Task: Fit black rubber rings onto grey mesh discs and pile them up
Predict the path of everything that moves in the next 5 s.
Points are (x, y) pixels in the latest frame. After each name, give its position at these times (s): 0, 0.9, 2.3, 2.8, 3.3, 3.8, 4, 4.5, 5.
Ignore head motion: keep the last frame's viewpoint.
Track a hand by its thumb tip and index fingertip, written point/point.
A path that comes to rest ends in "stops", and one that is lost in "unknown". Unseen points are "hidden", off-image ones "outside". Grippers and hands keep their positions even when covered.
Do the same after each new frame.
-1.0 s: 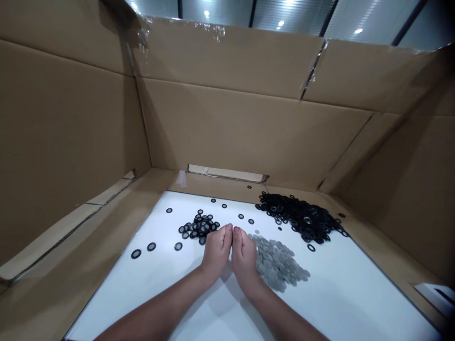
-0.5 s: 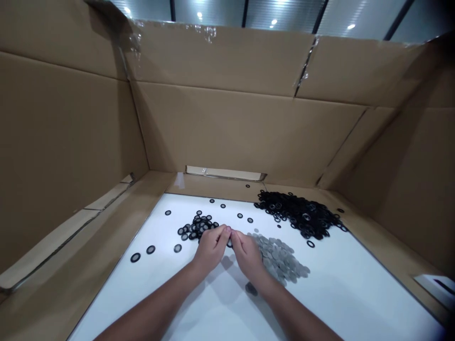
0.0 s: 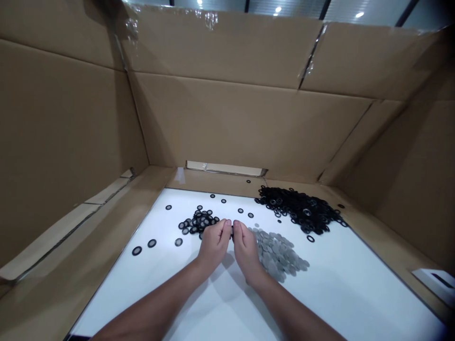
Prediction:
left hand: (230, 223)/(224, 238) (231, 225)/(232, 243) (233, 223)/(231, 226) (231, 228)/(231, 231) (232, 228)/(230, 233) (233, 229)/(230, 232) (232, 228)/(230, 232) (234, 227)/(231, 227) (232, 226)/(229, 221)
right hand: (236, 223)/(234, 238) (237, 224)/(236, 241) (237, 223)/(236, 235) (232, 233)/(224, 225) (230, 234)/(227, 227) (229, 233)/(230, 228) (230, 235)/(226, 226) stops

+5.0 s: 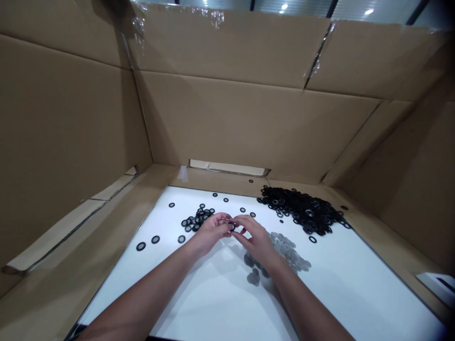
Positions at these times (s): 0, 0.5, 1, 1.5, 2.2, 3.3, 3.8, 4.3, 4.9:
black rubber ring: hidden hidden hidden hidden (279, 214) (226, 224) (230, 229) stops
grey mesh disc: hidden hidden hidden hidden hidden hidden hidden (243, 234) (246, 243)
left hand: (234, 224)/(232, 219) (237, 226)/(236, 220) (236, 225)/(235, 220) (234, 225)/(232, 219) (213, 214)/(217, 212) (223, 225)/(227, 232) (226, 228)/(229, 236) stops
right hand: (235, 232)/(230, 221) (233, 233)/(228, 216) (233, 233)/(229, 214) (232, 232)/(232, 212) (281, 218)/(279, 218) (252, 250)/(249, 246) (255, 241)/(251, 242) (243, 233)/(241, 231) (254, 243)/(251, 244)

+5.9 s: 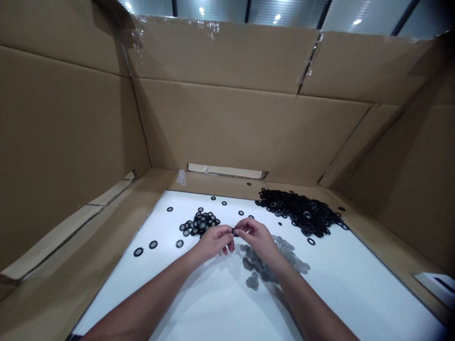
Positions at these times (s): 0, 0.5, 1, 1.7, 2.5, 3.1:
left hand: (235, 235)/(236, 241) (237, 232)/(237, 239) (237, 232)/(232, 239) (233, 225)/(231, 232) (236, 229)/(232, 234) (234, 232)/(235, 240)
right hand: (236, 230)/(236, 229) (237, 231)/(238, 233) (237, 230)/(240, 242) (235, 229)/(238, 243) (235, 228)/(235, 230) (235, 226)/(238, 232)

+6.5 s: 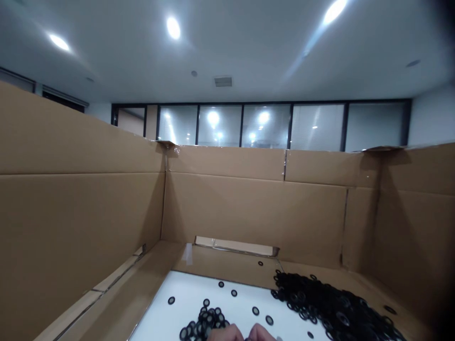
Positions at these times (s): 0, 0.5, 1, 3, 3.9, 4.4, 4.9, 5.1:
black rubber ring: hidden hidden (247, 316) (250, 297) (242, 297) (244, 289) (241, 297) (240, 296)
grey mesh disc: hidden hidden hidden (250, 300) (242, 298) (244, 290) (241, 298) (240, 297)

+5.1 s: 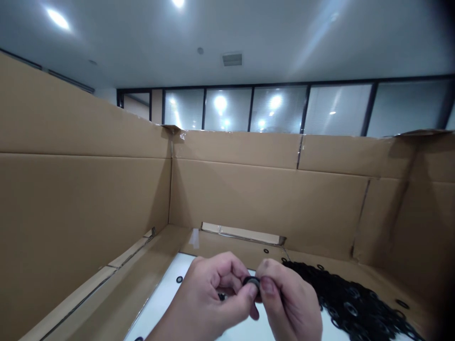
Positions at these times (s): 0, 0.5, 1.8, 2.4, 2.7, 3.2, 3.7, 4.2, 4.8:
black rubber ring: (252, 286) (243, 278) (262, 275) (258, 281) (255, 278) (261, 272) (254, 275) (253, 277) (253, 270)
grey mesh disc: (252, 287) (243, 278) (262, 276) (258, 282) (255, 279) (261, 273) (254, 275) (253, 277) (253, 271)
left hand: (259, 291)/(246, 295) (247, 284)/(243, 285) (266, 275)/(261, 281) (262, 278)/(252, 289) (256, 278)/(249, 287) (263, 269)/(260, 277) (260, 273)/(252, 283) (254, 276)/(243, 286) (260, 269)/(255, 274)
right hand: (260, 278)/(260, 300) (248, 277)/(255, 307) (272, 267)/(268, 298) (269, 272)/(265, 302) (265, 274)/(262, 300) (273, 270)/(265, 294) (262, 267)/(264, 301) (261, 268)/(261, 293) (260, 268)/(260, 289)

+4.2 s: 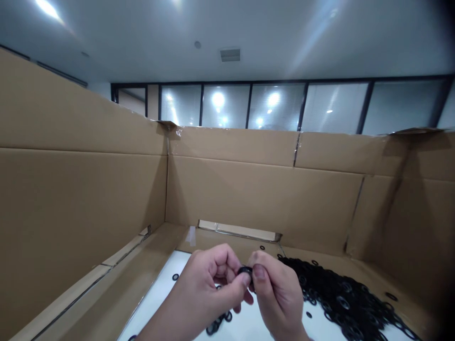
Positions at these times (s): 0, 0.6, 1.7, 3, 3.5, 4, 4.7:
black rubber ring: (246, 275) (246, 268) (240, 262) (245, 260) (245, 262) (247, 258) (241, 258)
grey mesh disc: (246, 275) (246, 269) (240, 263) (245, 260) (245, 262) (247, 259) (241, 258)
left hand: (247, 273)/(236, 284) (253, 267)/(248, 272) (244, 261)/(242, 269) (245, 258)/(246, 266) (245, 259)/(239, 269) (245, 256)/(240, 267) (236, 242)/(226, 265)
right hand: (254, 265)/(254, 290) (253, 265)/(253, 286) (245, 263)/(247, 286) (251, 255)/(253, 278) (249, 258)/(253, 280) (251, 251)/(252, 273) (245, 252)/(246, 277)

